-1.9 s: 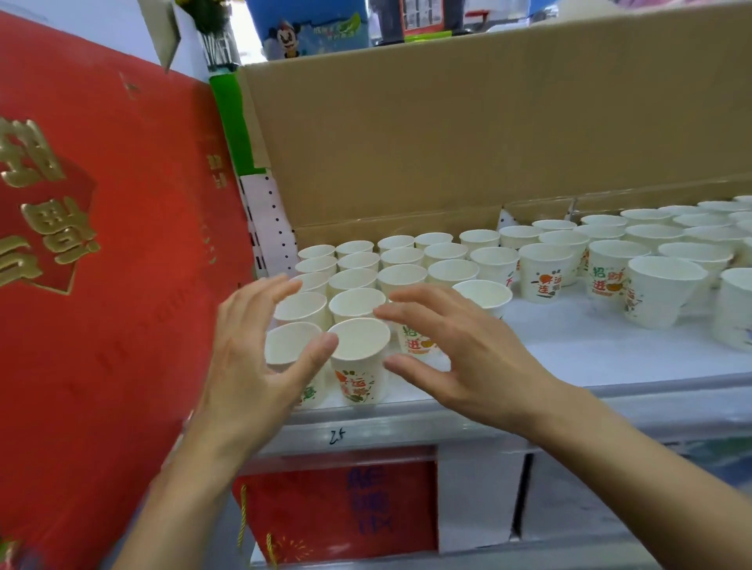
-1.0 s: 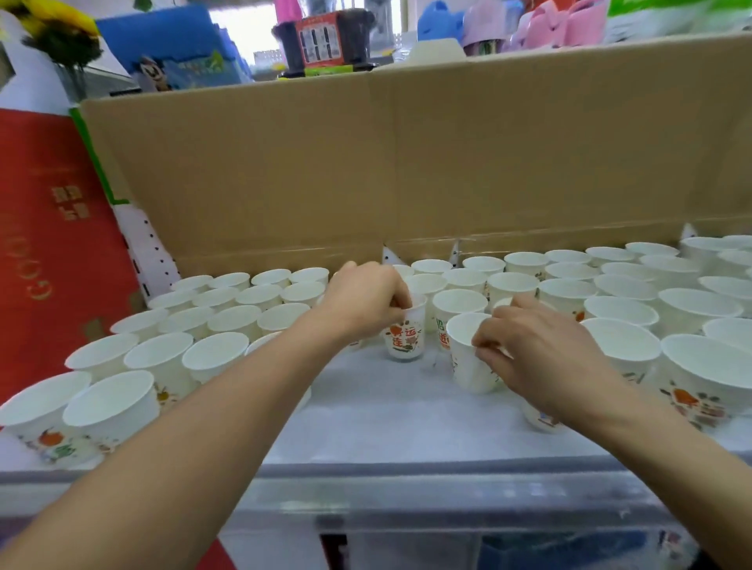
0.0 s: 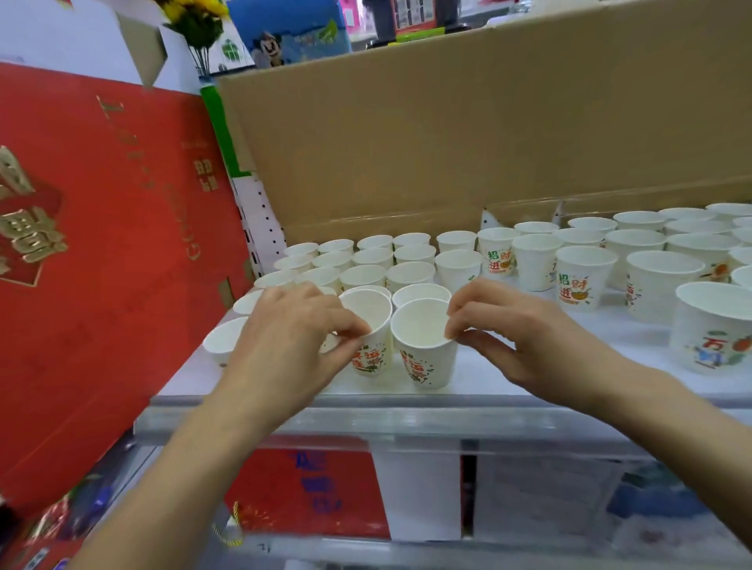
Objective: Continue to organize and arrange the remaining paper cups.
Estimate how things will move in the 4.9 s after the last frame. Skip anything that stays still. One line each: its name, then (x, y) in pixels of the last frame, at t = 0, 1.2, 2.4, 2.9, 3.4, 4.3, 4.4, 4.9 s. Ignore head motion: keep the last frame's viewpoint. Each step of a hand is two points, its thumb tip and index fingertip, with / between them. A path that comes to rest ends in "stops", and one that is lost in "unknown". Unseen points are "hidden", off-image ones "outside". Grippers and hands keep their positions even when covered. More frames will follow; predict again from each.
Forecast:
white paper cup with red lettering: (365, 333) (354, 356) hidden hidden (351, 357) stops
white paper cup with green and red lettering: (583, 276) (583, 276) (599, 260) (596, 268) (499, 290) (462, 290) stops
white paper cup with red lettering: (660, 286) (660, 286) (660, 286) (662, 277) (589, 297) (511, 332) (496, 339) (484, 341)
left hand: (365, 340)/(369, 346) (383, 344)/(386, 312) (515, 229)/(521, 225) (594, 272)/(593, 266) (498, 285)/(506, 283) (414, 310)/(426, 311) (412, 309)/(424, 312) (394, 294)/(416, 295)
right hand: (459, 336)/(450, 340) (448, 346)/(433, 332) (590, 253)/(588, 249) (647, 275)/(666, 271) (598, 271)/(607, 276) (529, 329)/(529, 334) (522, 331)/(518, 338) (524, 333)/(489, 316)

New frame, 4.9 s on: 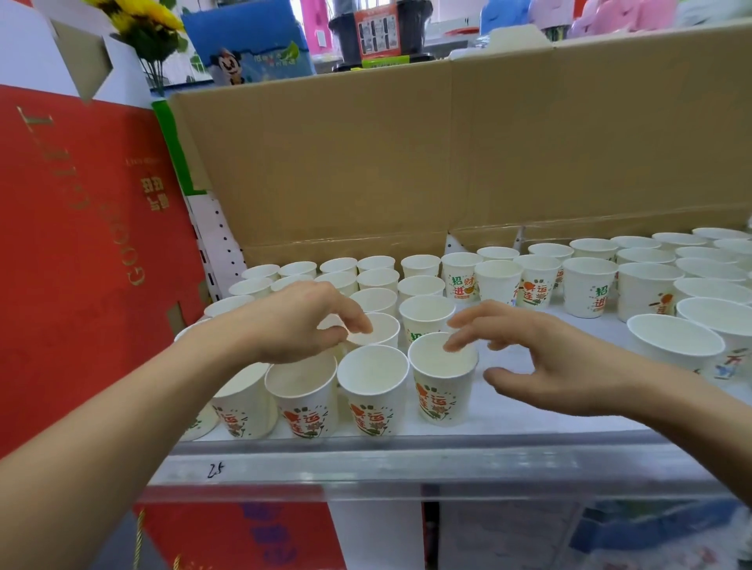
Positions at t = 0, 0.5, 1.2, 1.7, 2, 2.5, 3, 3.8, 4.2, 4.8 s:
white paper cup with red lettering: (443, 376) (432, 363) stops
white paper cup with green and red lettering: (461, 276) (461, 276) (466, 271) (463, 273) (469, 268) (470, 265) (475, 258) (492, 261) stops
white paper cup with blue lettering and fruit print: (498, 282) (498, 282) (498, 282) (498, 282) (501, 293) (509, 306) (509, 306) (509, 306) (509, 306) (481, 289)
white paper cup with red lettering: (537, 280) (537, 280) (540, 278) (563, 291) (563, 291) (563, 291) (563, 291) (563, 291) (563, 291) (529, 288)
white paper cup with colorful print: (498, 254) (498, 254) (498, 254) (498, 254) (498, 254) (505, 263) (468, 254) stops
white paper cup with red lettering: hidden hidden hidden hidden (579, 202) (579, 202) (579, 202) (559, 251) (512, 248) (512, 248)
white paper cup with red lettering: hidden hidden hidden hidden (600, 233) (600, 233) (600, 233) (594, 248) (552, 241) (552, 241)
left hand: (349, 327)/(374, 327) (360, 328)/(381, 322) (460, 258)/(467, 250) (471, 264)/(471, 262) (469, 261)/(469, 261) (471, 262)/(473, 259) (493, 247)/(491, 238) (557, 254)/(559, 246) (564, 238)/(547, 235) (491, 272)/(476, 256)
right hand: (481, 370)/(445, 354) (455, 294)/(431, 288) (531, 274)/(515, 261) (534, 265)/(542, 262) (509, 290)/(505, 292) (512, 256)/(512, 259) (538, 223)/(534, 224) (601, 254)/(599, 253) (579, 249)/(562, 239) (524, 291)/(515, 261)

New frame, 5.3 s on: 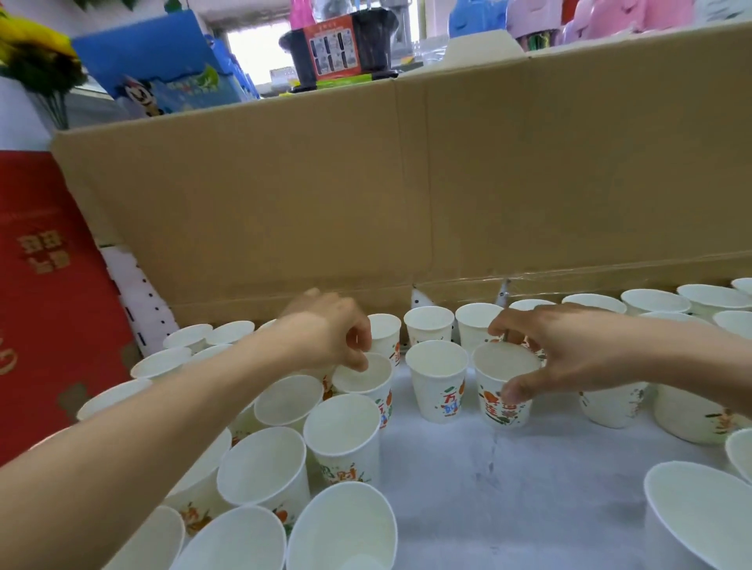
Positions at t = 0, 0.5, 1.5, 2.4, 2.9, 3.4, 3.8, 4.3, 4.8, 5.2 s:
white paper cup with red lettering: (505, 383) (506, 383) (504, 383) (491, 370) (493, 381) stops
white paper cup with green and red lettering: (611, 401) (611, 401) (611, 401) (611, 401) (611, 401) (603, 389) (560, 368) (555, 370) (564, 373) (558, 371)
white paper cup with red lettering: (693, 415) (693, 415) (693, 415) (693, 415) (693, 415) (697, 400) (654, 386) (641, 378) (639, 371) (632, 368)
left hand: (372, 360)/(366, 344) (378, 329)/(363, 328) (411, 343)/(400, 328) (456, 367)/(431, 320) (518, 338)/(502, 312) (635, 363)/(635, 365) (595, 335)/(564, 327) (604, 352)/(543, 313) (622, 362)/(556, 317) (608, 354)/(539, 304)
right hand: (497, 397)/(482, 333) (501, 396)/(488, 334) (497, 399)/(478, 316) (475, 369)/(480, 311) (586, 305)/(582, 281) (690, 379)/(722, 386) (628, 362)/(630, 348) (640, 383)/(604, 313) (635, 373)/(603, 303) (621, 360)/(601, 299)

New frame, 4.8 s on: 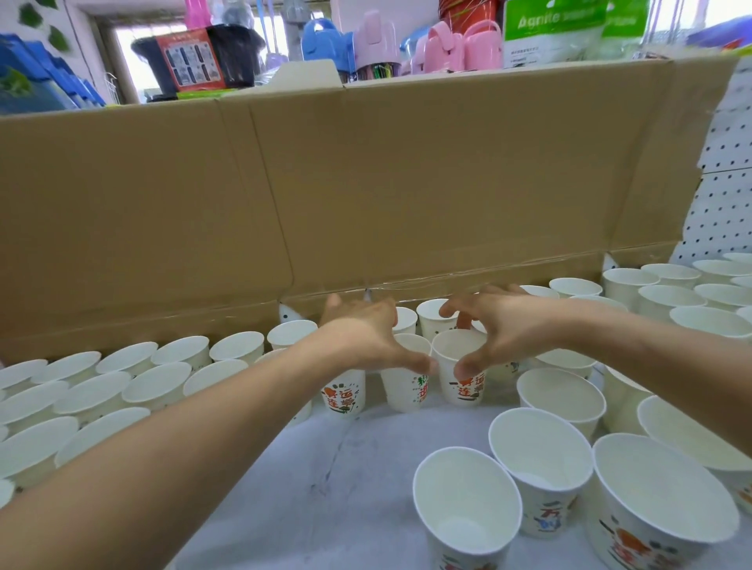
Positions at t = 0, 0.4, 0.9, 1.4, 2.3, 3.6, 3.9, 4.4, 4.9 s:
white paper cup with green and red lettering: (176, 474) (176, 474) (176, 474) (176, 474) (176, 474) (183, 454) stops
white paper cup with blue lettering and fruit print: (466, 510) (466, 510) (466, 510) (466, 510) (270, 455) (234, 460) (229, 461) (255, 446) (259, 439)
white paper cup with blue lettering and fruit print: (541, 470) (541, 470) (541, 470) (541, 470) (378, 460) (239, 515) (239, 515) (303, 452) (324, 434)
left hand: (441, 361)/(399, 323) (429, 354)/(386, 312) (414, 358)/(393, 307) (448, 336)/(433, 309) (289, 468)/(289, 382) (163, 466)/(166, 459) (176, 449)/(178, 434) (249, 440)/(257, 428) (417, 506)/(432, 417)
right hand: (450, 370)/(436, 308) (440, 359)/(436, 304) (433, 351)/(437, 301) (464, 363)/(439, 334) (357, 465)/(341, 379) (230, 439)/(240, 432) (233, 420)/(239, 385) (321, 432)/(319, 429) (477, 479)/(460, 431)

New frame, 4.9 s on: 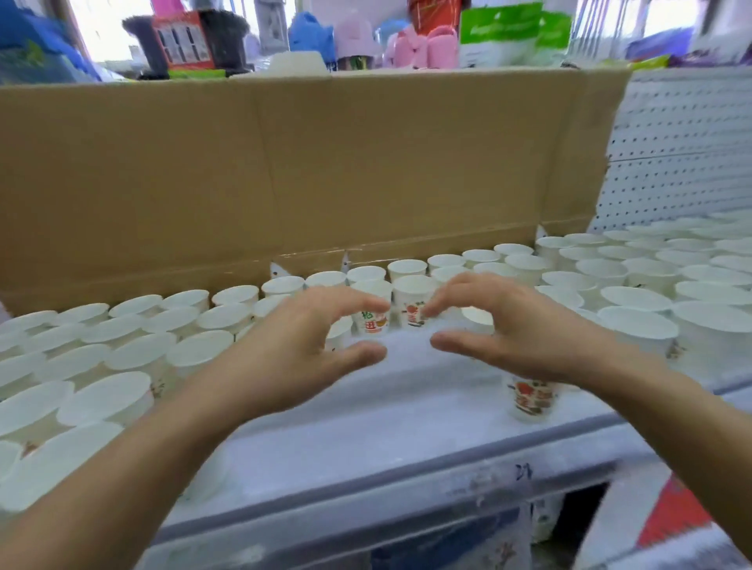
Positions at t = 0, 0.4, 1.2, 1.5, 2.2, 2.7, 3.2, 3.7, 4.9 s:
white paper cup with red lettering: (108, 411) (108, 411) (108, 411) (108, 411) (108, 411) (108, 411) (108, 411) (155, 461) hidden
white paper cup with green and red lettering: hidden (497, 333) (387, 337) (388, 338) (384, 326) stops
white paper cup with red lettering: (532, 391) (529, 371) (436, 329) (432, 327) (436, 322) stops
white paper cup with red lettering: hidden hidden (580, 335) (580, 335) (576, 353) (409, 380) (384, 368) (384, 368) (202, 413)
white paper cup with red lettering: hidden hidden (645, 335) (645, 335) (652, 349) (552, 377) (411, 376) (411, 376) (251, 405)
left hand: (391, 346)/(401, 301) (490, 320)/(499, 308) (392, 324)/(397, 321) (407, 319)/(402, 318) (583, 344)/(594, 331) (424, 375)/(431, 355) (351, 410)/(355, 349) (176, 480)/(181, 435) (211, 416)/(216, 395)
right hand: (428, 336)/(418, 316) (560, 396)/(564, 388) (449, 315)/(445, 320) (441, 313)/(434, 317) (642, 352)/(643, 338) (535, 370)/(521, 362) (388, 378)/(378, 342) (287, 379)/(285, 335) (249, 394)/(244, 384)

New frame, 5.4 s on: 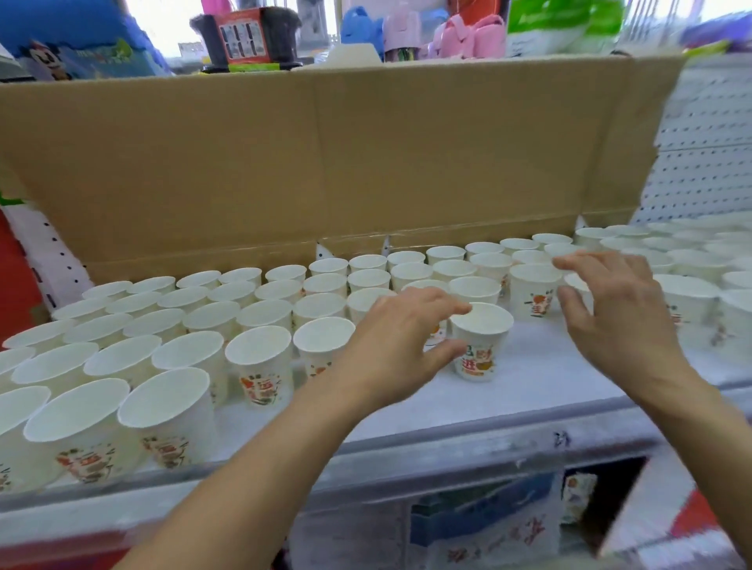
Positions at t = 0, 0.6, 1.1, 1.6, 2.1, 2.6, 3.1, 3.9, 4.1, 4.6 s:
white paper cup with green and red lettering: (479, 341) (421, 350) (404, 349) (415, 346) (406, 346) (395, 338) (391, 336) (393, 345) stops
white paper cup with green and red lettering: (582, 294) (504, 334) (450, 340) (453, 333) (453, 333) (453, 333) (453, 333) (447, 337) (447, 327) (447, 327)
left hand: (467, 340)/(473, 301) (422, 337)/(430, 328) (410, 335)/(420, 325) (444, 335)/(438, 273) (356, 394)/(353, 389) (355, 397)/(346, 372) (329, 390)/(326, 386) (396, 357)/(391, 325) (416, 338)/(407, 304) (531, 273)/(542, 270)
right hand: (568, 292)/(561, 263) (520, 323)/(515, 323) (453, 341)/(449, 337) (507, 345)/(494, 312) (422, 385)/(408, 376) (383, 402)/(365, 364) (347, 410)/(327, 356) (449, 333)/(437, 315) (491, 333)/(484, 299) (697, 293)/(675, 293)

